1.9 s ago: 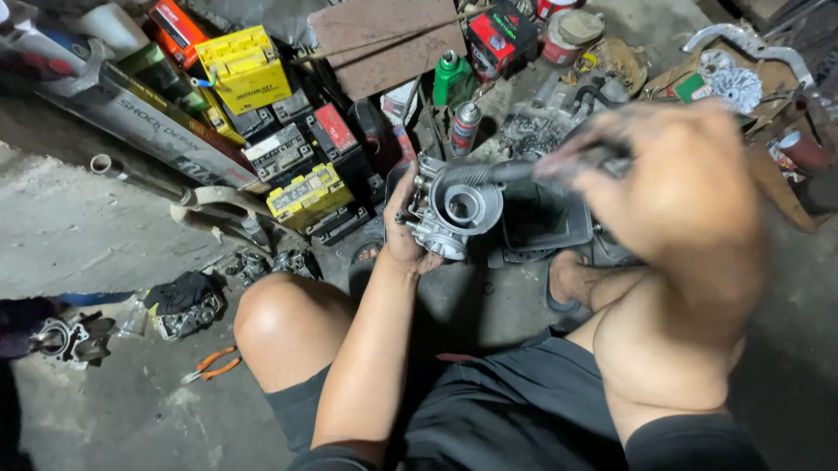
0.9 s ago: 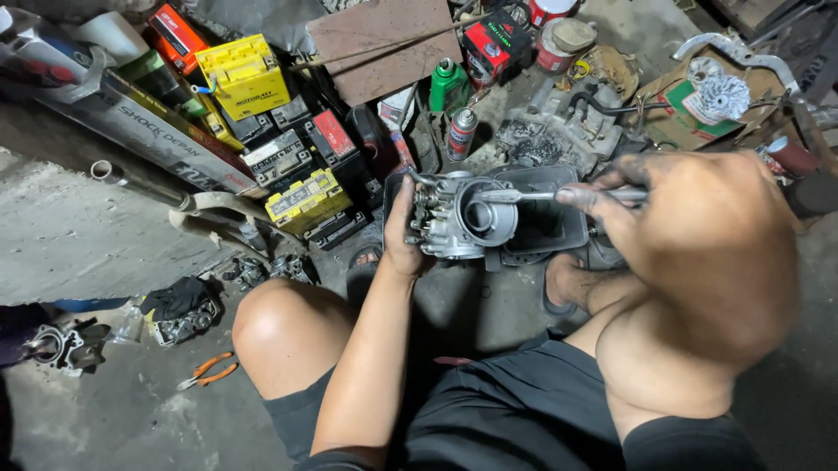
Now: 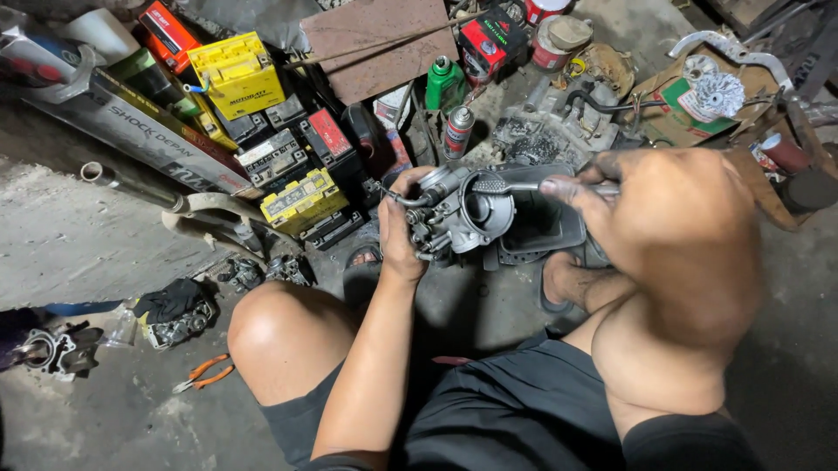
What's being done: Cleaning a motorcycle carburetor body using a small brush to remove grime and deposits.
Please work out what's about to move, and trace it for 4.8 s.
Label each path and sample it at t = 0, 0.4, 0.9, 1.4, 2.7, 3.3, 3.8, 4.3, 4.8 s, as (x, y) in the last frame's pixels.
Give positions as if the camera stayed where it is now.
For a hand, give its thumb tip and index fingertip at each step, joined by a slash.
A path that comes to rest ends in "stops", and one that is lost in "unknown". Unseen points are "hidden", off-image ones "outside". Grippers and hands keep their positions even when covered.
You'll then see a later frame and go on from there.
silver carburetor body: (458, 213) (457, 210) (455, 207) (451, 207) (454, 208) (440, 216) (422, 218) stops
small cleaning toothbrush: (543, 187) (546, 187) (542, 175) (550, 163) (547, 186) (525, 212) (470, 214) (495, 205) (503, 206)
left hand: (393, 197)/(439, 174) (391, 203)/(428, 169) (382, 194)/(430, 168) (380, 190)/(429, 169) (390, 204)/(421, 172) (386, 202)/(419, 174) (379, 197)/(419, 176) (374, 193)/(418, 177) (367, 186)/(404, 175)
right hand: (563, 189)/(605, 187) (568, 181)/(609, 182) (551, 178)/(609, 148) (562, 160)/(610, 158) (571, 188)/(624, 181) (556, 216)/(583, 190) (479, 215)/(477, 207) (503, 210)/(537, 178) (507, 201)/(545, 176)

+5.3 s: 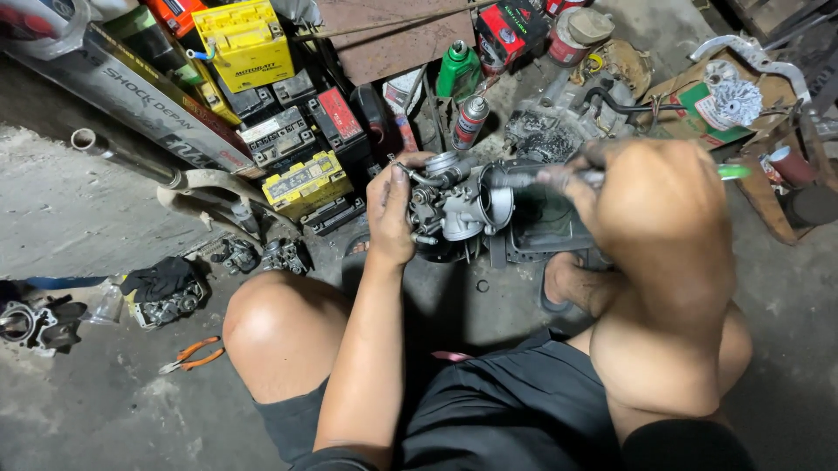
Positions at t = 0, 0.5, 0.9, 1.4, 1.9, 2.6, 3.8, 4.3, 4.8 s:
silver carburetor body: (456, 204) (449, 206) (461, 221) (474, 241) (475, 245) (480, 255) (494, 239) (482, 258) (469, 257)
small cleaning toothbrush: (557, 178) (513, 193) (519, 191) (516, 204) (555, 199) (542, 210) (553, 171) (550, 211) (556, 221)
left hand: (399, 168)/(435, 163) (390, 166)/(435, 167) (423, 171)/(479, 191) (433, 179)/(487, 207) (433, 180)/(477, 209) (444, 186)/(486, 221) (441, 178)/(488, 196) (431, 186)/(486, 208) (420, 185)/(483, 207)
right hand: (548, 171)/(596, 168) (528, 194)/(540, 186) (530, 190)/(560, 166) (535, 211)/(529, 197) (575, 201)/(582, 195) (575, 215)/(573, 196) (560, 169)/(593, 164) (585, 220)/(570, 206) (604, 232)/(585, 214)

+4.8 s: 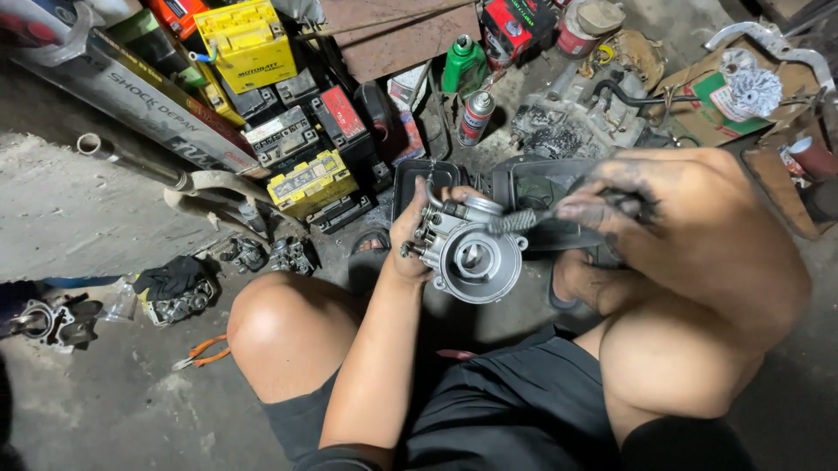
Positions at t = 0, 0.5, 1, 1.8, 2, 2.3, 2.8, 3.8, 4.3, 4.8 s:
silver carburetor body: (470, 250) (476, 243) (458, 231) (451, 177) (460, 156) (473, 151) (451, 158) (464, 161) stops
small cleaning toothbrush: (557, 213) (560, 208) (584, 215) (559, 197) (557, 181) (546, 139) (523, 153) (538, 153) (552, 180) (561, 161)
left hand: (419, 178)/(484, 199) (421, 179)/(481, 193) (402, 178)/(460, 180) (379, 164)/(433, 146) (394, 158)/(455, 132) (427, 177)/(439, 165) (475, 194)/(401, 152) (511, 197)/(408, 147) stops
right hand: (607, 224)/(587, 205) (598, 214)/(593, 203) (615, 225)/(614, 210) (591, 194)/(595, 186) (581, 185)/(590, 173) (563, 145)/(571, 131) (535, 161)/(551, 148) (561, 155)/(567, 151) (581, 187)/(591, 171) (585, 164)/(592, 157)

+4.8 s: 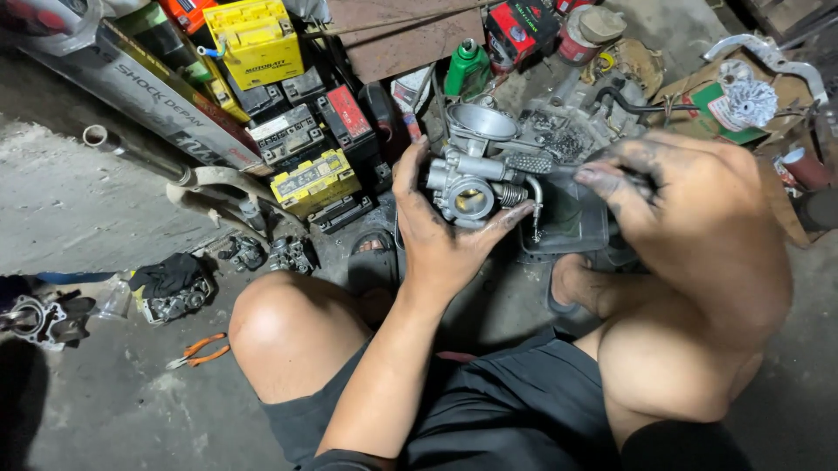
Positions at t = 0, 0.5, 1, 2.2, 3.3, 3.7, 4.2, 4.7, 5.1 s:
silver carburetor body: (477, 170) (477, 165) (495, 174) (502, 177) (512, 177) (493, 171) (499, 180) (511, 177) (507, 181)
small cleaning toothbrush: (571, 170) (574, 192) (557, 190) (547, 192) (563, 199) (618, 115) (573, 130) (582, 124) (589, 118)
left hand: (522, 204)/(418, 147) (525, 202)/(418, 136) (529, 214)/(445, 141) (525, 218)/(454, 147) (515, 220)/(470, 148) (517, 206)/(440, 154) (498, 214)/(466, 181) (537, 226)/(465, 168) (453, 190)/(481, 139)
right hand: (595, 174)/(601, 167) (610, 196)/(621, 190) (581, 200)/(584, 188) (575, 198)/(572, 193) (589, 217)/(584, 202) (605, 164)/(610, 149) (533, 214)/(571, 116) (532, 174)/(579, 105) (545, 174)/(584, 106)

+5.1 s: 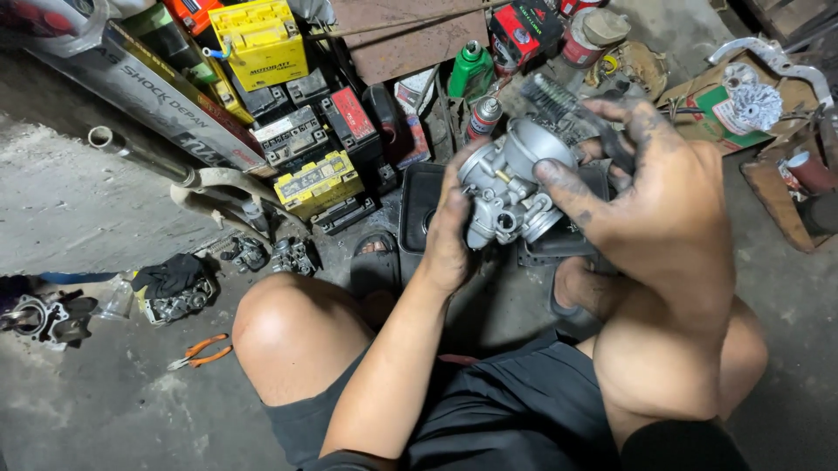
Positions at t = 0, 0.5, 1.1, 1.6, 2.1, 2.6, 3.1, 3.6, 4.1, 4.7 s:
silver carburetor body: (513, 184) (447, 152) (424, 148) (425, 145) (446, 151) (452, 154) (458, 156) (461, 164) (461, 161) (456, 158)
small cleaning toothbrush: (596, 123) (592, 158) (528, 171) (531, 169) (518, 136) (509, 161) (525, 147) (523, 171) (539, 169) (513, 177)
left hand: (459, 193)/(487, 142) (414, 169)/(439, 156) (398, 175)/(420, 154) (402, 169)/(416, 145) (421, 174)/(426, 145) (441, 178)/(417, 141) (466, 182)/(406, 144) (493, 197)/(404, 148) (503, 202)/(398, 150) (495, 202)/(391, 150)
right hand: (551, 177)/(591, 110) (620, 187)/(621, 178) (549, 184)/(548, 168) (554, 181)/(550, 168) (538, 150)/(542, 135) (527, 175)/(537, 161) (551, 160)/(558, 155) (548, 189)/(552, 181) (565, 181)/(575, 175) (534, 196)/(536, 188)

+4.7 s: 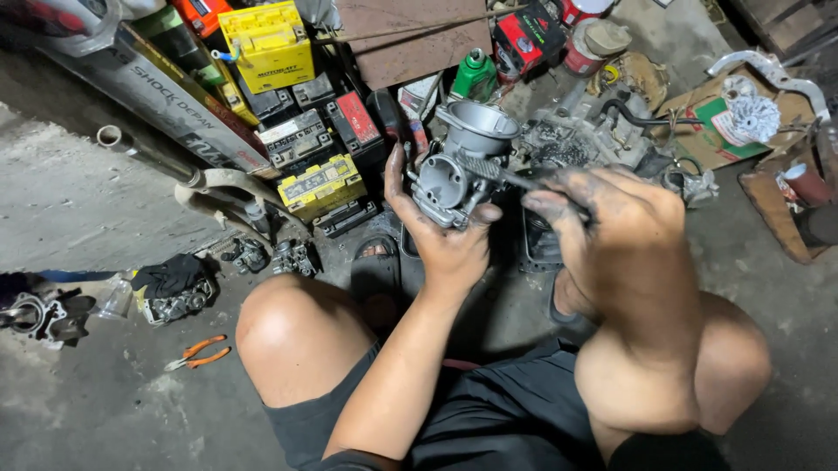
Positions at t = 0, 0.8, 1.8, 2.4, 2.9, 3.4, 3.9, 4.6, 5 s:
silver carburetor body: (463, 162) (461, 150) (463, 150) (451, 137) (454, 121) (442, 130) (460, 150) (457, 153) (456, 160)
small cleaning toothbrush: (521, 182) (502, 201) (495, 194) (478, 190) (493, 170) (480, 194) (496, 194) (493, 200) (496, 206)
left hand: (501, 206)/(398, 153) (416, 176)/(422, 139) (427, 170)/(419, 133) (415, 152)/(416, 111) (412, 120)/(421, 92) (389, 136)/(437, 119) (413, 143)/(453, 134) (413, 156)/(448, 143) (420, 159)/(434, 148)
right hand: (541, 201)/(544, 193) (523, 222)/(522, 203) (500, 209)/(508, 203) (485, 199)/(489, 195) (497, 181)/(496, 178) (487, 204)/(481, 203) (496, 203)/(497, 198) (498, 210)/(494, 207) (500, 213)/(495, 209)

